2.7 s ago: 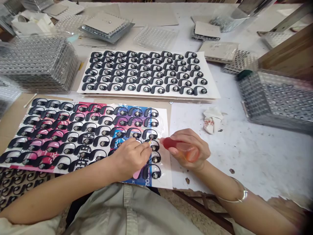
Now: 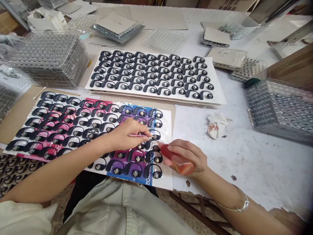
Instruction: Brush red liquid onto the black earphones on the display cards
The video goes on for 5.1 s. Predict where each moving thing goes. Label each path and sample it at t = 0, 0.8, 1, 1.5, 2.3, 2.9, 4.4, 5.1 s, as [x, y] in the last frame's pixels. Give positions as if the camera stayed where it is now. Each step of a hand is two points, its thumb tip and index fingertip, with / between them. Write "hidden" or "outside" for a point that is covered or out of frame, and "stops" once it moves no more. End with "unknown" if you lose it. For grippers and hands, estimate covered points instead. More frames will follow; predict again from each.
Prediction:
squeeze bottle of red liquid: [176, 159] [209, 143] [187, 157] [178, 155] [176, 155] [179, 155] [198, 176] [183, 169]
thin pink brush: [139, 136] [144, 175] [147, 177] [149, 177] [150, 179] [147, 178] [145, 175] [145, 175]
left hand: [147, 139]/[150, 140] [151, 167]/[154, 165] [152, 169]/[155, 164] [152, 170]/[155, 165] [152, 173]/[155, 166] [152, 169]/[155, 165] [150, 165]/[153, 163] [150, 166]/[154, 163]
right hand: [163, 160]/[169, 149] [201, 141]/[197, 132] [173, 155]/[177, 146] [164, 151]/[170, 149] [164, 149]/[168, 148] [165, 149]/[170, 146] [182, 168]/[193, 158] [170, 161]/[178, 154]

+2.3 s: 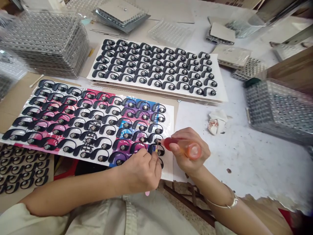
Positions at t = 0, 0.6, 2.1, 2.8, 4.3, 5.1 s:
squeeze bottle of red liquid: [181, 148] [184, 148] [201, 168] [186, 161] [188, 164] [188, 164]
thin pink brush: [152, 170] [151, 170] [149, 167] [149, 167] [116, 160] [81, 141]
left hand: [155, 165]/[158, 159] [156, 161]/[158, 157] [154, 158]/[157, 156] [154, 158]/[157, 156] [124, 148]/[131, 146] [92, 131]/[90, 125]
right hand: [169, 142]/[174, 141] [170, 142]/[175, 140] [186, 161]/[197, 150] [173, 154]/[181, 147] [176, 156]/[181, 151] [174, 157]/[181, 151]

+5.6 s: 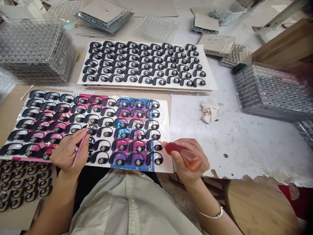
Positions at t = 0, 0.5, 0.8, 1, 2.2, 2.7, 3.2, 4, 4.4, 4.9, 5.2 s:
squeeze bottle of red liquid: [183, 155] [178, 157] [177, 156] [179, 157] [187, 153] [186, 152] [206, 156] [193, 157] [183, 158] stops
thin pink brush: [81, 146] [81, 145] [82, 145] [82, 145] [81, 146] [80, 146] [105, 158] [150, 180] stops
right hand: [170, 149]/[176, 143] [166, 151]/[171, 144] [165, 152]/[170, 145] [166, 152]/[171, 145] [175, 147]/[181, 141] [174, 146]/[179, 140] [197, 150]/[197, 143] [188, 151]/[184, 146] [171, 151]/[174, 152] [169, 151]/[173, 149] [168, 151]/[174, 149]

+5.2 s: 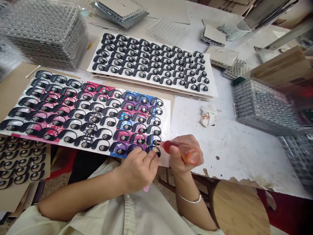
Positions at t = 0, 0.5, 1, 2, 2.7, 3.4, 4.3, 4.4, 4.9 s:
right hand: [169, 144]/[174, 143] [171, 144]/[175, 143] [176, 144]/[179, 144] stops

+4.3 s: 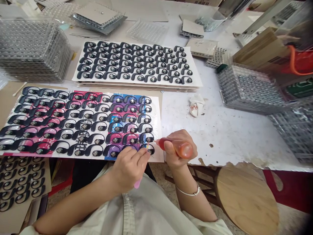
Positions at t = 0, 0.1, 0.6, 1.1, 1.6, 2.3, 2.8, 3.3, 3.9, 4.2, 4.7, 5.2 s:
squeeze bottle of red liquid: [176, 147] [175, 147] [175, 147] [174, 147] [203, 148] [180, 147] [179, 147] [179, 148] [177, 151] [174, 154] [173, 156] [201, 142]
thin pink brush: [142, 166] [142, 166] [141, 166] [136, 163] [132, 153] [131, 144] [131, 143] [131, 143] [131, 140] [131, 140] [131, 142] [132, 179]
left hand: [146, 155]/[149, 154] [146, 155]/[149, 154] [145, 154]/[149, 154] [142, 152]/[148, 153] [141, 148]/[146, 149] [139, 144]/[143, 143] [139, 144]/[142, 142] [139, 143]/[142, 142] [140, 142]/[143, 141] [140, 142]/[142, 141] [140, 142]/[142, 142] [139, 164]/[146, 164]
right hand: [164, 140]/[167, 141] [164, 140]/[167, 141] [164, 140]/[167, 141] [164, 140]/[166, 142] [201, 144]/[195, 136] [178, 140]/[178, 143] [175, 141]/[176, 142] [174, 143]/[175, 143] [173, 146]/[175, 144] [169, 150]/[173, 147] [166, 152]/[172, 149] [203, 141]/[196, 135]

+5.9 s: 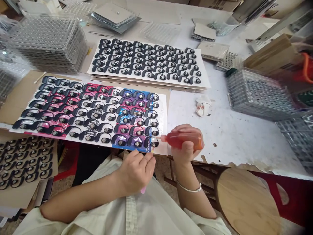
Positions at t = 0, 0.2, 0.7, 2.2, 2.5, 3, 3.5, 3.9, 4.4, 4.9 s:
squeeze bottle of red liquid: [184, 140] [182, 145] [177, 148] [176, 150] [177, 151] [179, 152] [178, 151] [177, 151] [183, 153] [188, 161]
right hand: [189, 141]/[181, 133] [182, 145]/[176, 138] [172, 146]/[172, 140] [170, 149]/[172, 142] [170, 149]/[173, 142] [172, 150]/[177, 142] [172, 150]/[175, 142] [171, 150]/[175, 143] [180, 151]/[182, 145] [185, 162]/[190, 154]

